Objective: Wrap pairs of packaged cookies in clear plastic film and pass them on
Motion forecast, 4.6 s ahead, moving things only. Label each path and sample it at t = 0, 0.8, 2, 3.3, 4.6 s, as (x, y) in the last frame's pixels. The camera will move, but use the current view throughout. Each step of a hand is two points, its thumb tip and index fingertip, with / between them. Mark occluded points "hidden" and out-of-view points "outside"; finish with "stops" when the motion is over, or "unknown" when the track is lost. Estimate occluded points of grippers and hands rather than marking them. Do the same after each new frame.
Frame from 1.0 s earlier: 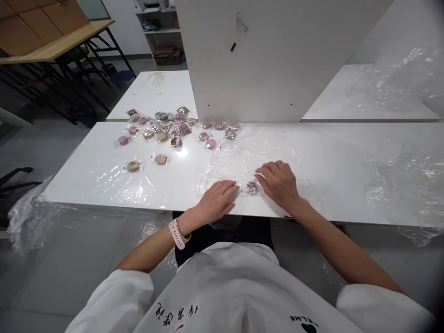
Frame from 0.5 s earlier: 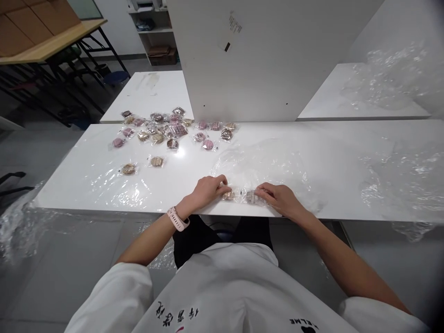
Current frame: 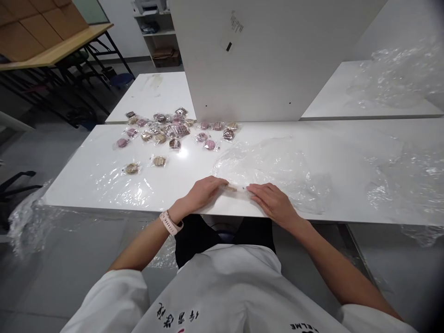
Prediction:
tan packaged cookie: (231, 189) (226, 179) hidden hidden hidden
dark purple packaged cookie: (247, 191) hidden (264, 187) (240, 191) (254, 164)
clear plastic film sheet: (271, 173) (275, 171) (282, 173) (240, 178) (254, 162)
left hand: (219, 186)/(227, 183) (222, 169)/(219, 174) (251, 201)/(251, 186) (232, 193)/(238, 187) (263, 173)/(252, 145)
right hand: (253, 196)/(246, 189) (237, 196)/(230, 183) (305, 207)/(306, 199) (244, 201)/(237, 181) (260, 158)/(248, 165)

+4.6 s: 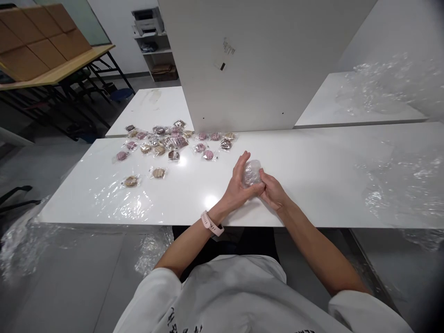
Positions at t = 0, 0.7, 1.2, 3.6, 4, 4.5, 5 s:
dark purple packaged cookie: (253, 174) (287, 162) (307, 118) stops
clear plastic film sheet: (253, 173) (287, 161) (307, 118) (304, 119) stops
left hand: (262, 183)/(250, 155) (260, 165)/(260, 158) (261, 172)/(264, 167) (203, 172)/(212, 166) (211, 151)/(217, 148) (231, 144)/(232, 137) (252, 188)/(258, 178)
right hand: (258, 168)/(247, 174) (291, 155)/(289, 158) (307, 109)/(311, 109) unknown

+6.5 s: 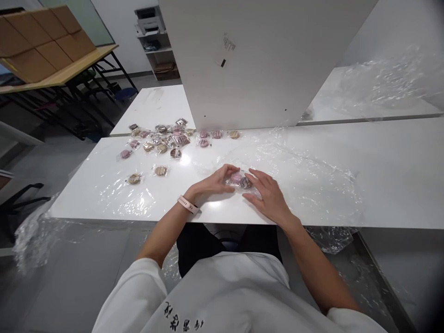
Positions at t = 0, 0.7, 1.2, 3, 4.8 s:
pink packaged cookie: (236, 179) (233, 193) (237, 174) (242, 171) (250, 161)
dark brown packaged cookie: (246, 182) (242, 195) (248, 177) hidden (253, 163)
clear plastic film sheet: (284, 183) (289, 194) (288, 189) (297, 185) (250, 160)
left hand: (236, 188)/(240, 170) (232, 190)/(230, 184) (233, 168)/(231, 165) (245, 179)/(252, 174) (245, 163)/(243, 156)
right hand: (249, 190)/(247, 176) (252, 195)/(250, 190) (254, 173)/(256, 169) unknown

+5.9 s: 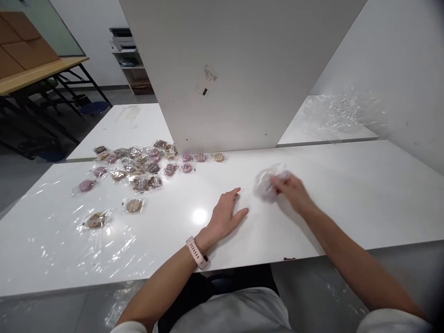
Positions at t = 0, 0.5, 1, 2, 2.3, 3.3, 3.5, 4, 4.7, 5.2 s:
pink packaged cookie: (269, 184) hidden hidden (286, 144) (286, 144) (286, 144) (286, 144) (286, 144) (286, 144) hidden
dark brown packaged cookie: (272, 184) hidden hidden (286, 144) (286, 144) (286, 144) (286, 144) (286, 144) (286, 144) hidden
clear plastic film sheet: (271, 183) hidden hidden (286, 144) (286, 144) (286, 144) (286, 144) (286, 144) (286, 144) hidden
pair of pink packaged cookies: (187, 164) (187, 164) (187, 164) (187, 164) (195, 175) (236, 232) (233, 245) (233, 245) (233, 245) (230, 237)
clear plastic film sheet: hidden hidden hidden (236, 252) (236, 252) (236, 252) (236, 252) (246, 235) (244, 209) (245, 207)
left hand: (246, 210)/(241, 190) (238, 207)/(244, 198) (237, 202)/(244, 201) (172, 187)/(172, 174) (190, 174)/(199, 159) (245, 246)/(244, 207) (210, 284)/(216, 236) (209, 288)/(210, 282) (197, 210)/(200, 196) (212, 227)/(217, 227)
right hand: (272, 176)/(275, 180) (286, 132)/(293, 127) unknown

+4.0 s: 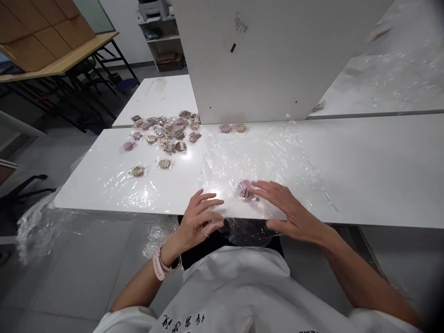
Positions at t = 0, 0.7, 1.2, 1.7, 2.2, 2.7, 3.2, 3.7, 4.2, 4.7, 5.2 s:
pair of pink packaged cookies: (246, 190) (246, 190) (245, 187) (243, 190) (240, 178) (237, 176) (239, 177) (242, 178) (246, 180) (254, 168) (249, 162)
clear plastic film sheet: (260, 180) (261, 168) (262, 169) (267, 179) (265, 177) (265, 175) (275, 175) (247, 164) (242, 168) (252, 166) (249, 162)
left hand: (223, 223)/(224, 220) (217, 168)/(219, 156) (228, 184)/(233, 186) (232, 198)/(238, 187) (225, 167)/(220, 156) (220, 166)/(218, 167) (245, 188)/(254, 178) (242, 184)/(250, 181) (238, 181)/(246, 174) (251, 164)/(252, 168) (247, 144)/(249, 142)
right hand: (260, 224)/(248, 190) (274, 190)/(268, 172) (257, 186)/(250, 181) (252, 207)/(246, 187) (254, 169)/(250, 164) (247, 183)/(239, 172) (278, 203)/(276, 201) (244, 164)/(245, 168) (239, 187)/(229, 174) (275, 156)/(270, 158) (250, 166)/(243, 157)

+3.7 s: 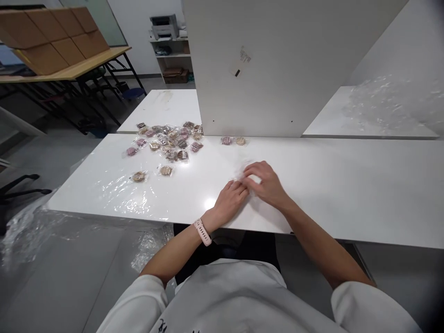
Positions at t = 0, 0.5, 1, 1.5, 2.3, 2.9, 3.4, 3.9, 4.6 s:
pair of pink packaged cookies: (242, 189) (245, 190) (252, 180) (248, 173) (309, 133) stops
clear plastic film sheet: (246, 176) (241, 178) (251, 178) (248, 173) (309, 133) stops
clear plastic film sheet: hidden hidden hidden hidden hidden hidden (387, 107) (382, 158) (329, 169)
left hand: (241, 194)/(248, 192) (238, 192)/(246, 185) (250, 175)/(251, 179) (247, 157)/(248, 155) (244, 158)/(247, 156) (245, 156)/(248, 158) (244, 156)/(246, 160) (246, 157)/(249, 159) (298, 140)/(296, 144)
right hand: (244, 175)/(245, 179) (238, 198)/(229, 184) (273, 170)/(268, 171) (249, 178)/(242, 169) (301, 134)/(305, 124) (377, 109)/(417, 97) (365, 117)/(372, 122) (348, 169)/(347, 173) (363, 186)/(368, 183)

